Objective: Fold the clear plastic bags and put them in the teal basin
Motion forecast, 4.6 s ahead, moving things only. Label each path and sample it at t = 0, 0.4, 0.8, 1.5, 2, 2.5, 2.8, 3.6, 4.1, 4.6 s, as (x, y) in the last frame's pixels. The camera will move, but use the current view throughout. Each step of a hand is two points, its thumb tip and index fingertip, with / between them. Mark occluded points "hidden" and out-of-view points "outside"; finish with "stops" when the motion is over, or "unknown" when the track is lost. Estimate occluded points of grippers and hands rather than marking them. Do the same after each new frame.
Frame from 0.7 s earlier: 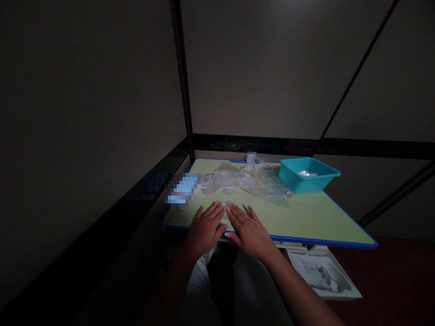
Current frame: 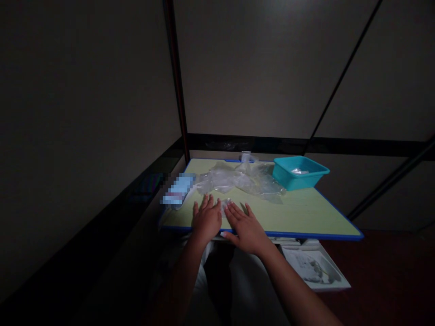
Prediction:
small folded clear plastic bag: (224, 213) (222, 212) (220, 210) (228, 209) (223, 211) (221, 215) (226, 208) (224, 208) (238, 206) (278, 189)
left hand: (218, 212)/(221, 201) (219, 214)/(221, 200) (218, 213)/(215, 200) (233, 212)/(230, 200) (228, 216)/(222, 203) (223, 217)/(220, 199) (227, 223)/(231, 210) (231, 228)/(232, 210) (239, 199)/(241, 191) (277, 185)/(272, 186)
right hand: (222, 235)/(223, 208) (220, 215)/(221, 199) (220, 213)/(226, 197) (220, 222)/(223, 199) (221, 222)/(226, 198) (220, 229)/(217, 203) (241, 189)/(239, 186) (233, 201)/(232, 204) (244, 196)/(248, 208) (282, 183)/(279, 180)

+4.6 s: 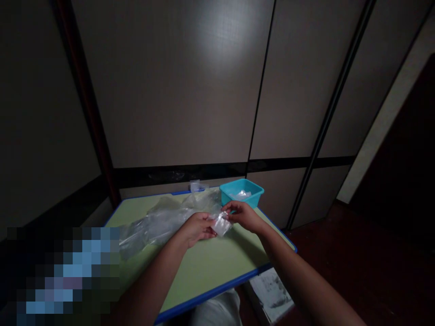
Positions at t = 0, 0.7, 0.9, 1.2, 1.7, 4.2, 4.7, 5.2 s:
small folded clear plastic bag: (222, 225) (242, 193) (242, 193) (242, 194) (242, 195) hidden hidden hidden
left hand: (220, 220)/(216, 221) (210, 208)/(211, 217) (209, 209)/(211, 218) (209, 209)/(211, 218) (209, 209)/(212, 219) (214, 217)/(214, 227) (215, 218)/(213, 229) (215, 219)/(213, 230)
right hand: (224, 218)/(222, 212) (242, 183)/(243, 184) (239, 182)/(240, 182) unknown

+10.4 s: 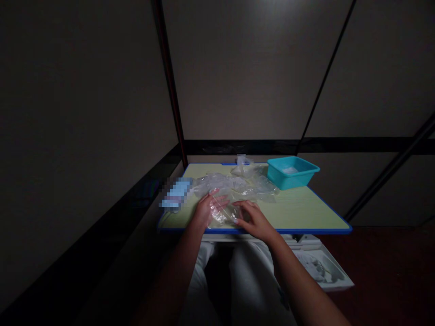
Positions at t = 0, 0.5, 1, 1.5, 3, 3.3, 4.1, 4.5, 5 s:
clear plastic bag: (224, 210) (227, 211) (230, 209) (235, 211) (232, 209) (230, 208) (230, 212) (223, 210) (223, 209)
left hand: (213, 193)/(219, 189) (211, 194)/(215, 190) (223, 218)/(225, 206) (229, 235)/(233, 217) (229, 236)/(235, 216) (221, 234)/(227, 217) (213, 223)/(219, 220) (211, 215)/(206, 199) (208, 212)/(207, 200)
right hand: (235, 221)/(234, 207) (240, 211)/(238, 203) (230, 218)/(235, 201) (254, 230)/(246, 226) (243, 209)/(243, 197) (233, 241)/(227, 217) (245, 221)/(244, 223) (234, 200)/(238, 205) (234, 201)/(238, 205)

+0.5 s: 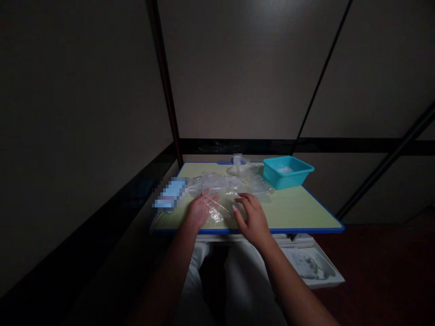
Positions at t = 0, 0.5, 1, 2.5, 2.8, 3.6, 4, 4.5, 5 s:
left hand: (206, 193)/(210, 189) (217, 219)/(220, 206) (224, 235)/(228, 217) (224, 237)/(229, 216) (215, 235)/(222, 217) (208, 223)/(213, 220) (205, 216)/(201, 199) (203, 212)/(202, 200) (202, 212)/(201, 200)
right hand: (235, 211)/(233, 203) (225, 219)/(230, 201) (249, 230)/(240, 226) (238, 209)/(238, 197) (228, 241)/(222, 217) (240, 221)/(239, 223) (230, 200)/(234, 205) stops

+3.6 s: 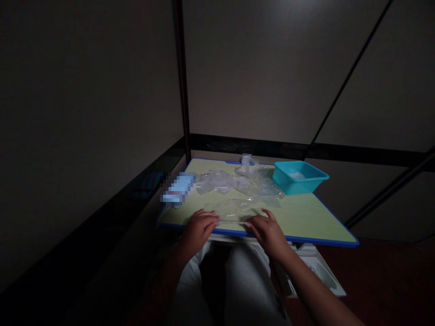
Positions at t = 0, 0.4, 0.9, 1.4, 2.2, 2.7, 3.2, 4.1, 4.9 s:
clear plastic bag: (235, 213) (227, 210) (226, 209) (226, 207) (229, 206) (229, 206) (229, 206) (232, 205) (241, 206)
left hand: (216, 223)/(221, 220) (213, 214)/(209, 197) (210, 211)/(210, 198) (209, 210)/(208, 198) (221, 196)/(223, 191) (224, 199)/(226, 201) (214, 196)/(211, 197) unknown
right hand: (249, 224)/(247, 225) (239, 201)/(242, 206) (238, 202)/(242, 206) (238, 202)/(240, 205) (237, 200)/(238, 204) (237, 200)/(238, 203) (238, 200)/(238, 203) (236, 198)/(237, 202) (269, 212)/(269, 205)

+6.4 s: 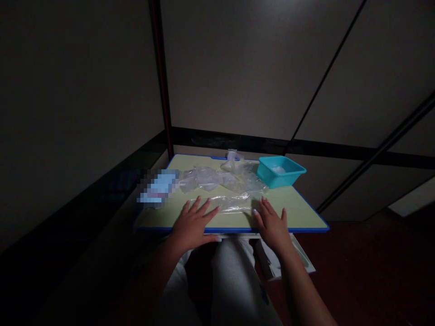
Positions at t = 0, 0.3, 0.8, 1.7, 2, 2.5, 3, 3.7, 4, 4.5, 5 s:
clear plastic bag: (232, 204) (229, 204) (227, 206) (223, 204) (222, 205) (229, 200) (237, 205) (240, 205) (241, 204) (244, 204) (244, 208)
right hand: (253, 214)/(253, 201) (217, 221)/(216, 203) (234, 210)/(234, 195) (216, 213)/(219, 196) (216, 213)/(219, 196) (232, 215)/(236, 195) (246, 209)/(243, 191) (250, 202)/(251, 187) (252, 201)/(252, 187) (257, 201)/(254, 198) (260, 210)/(258, 208)

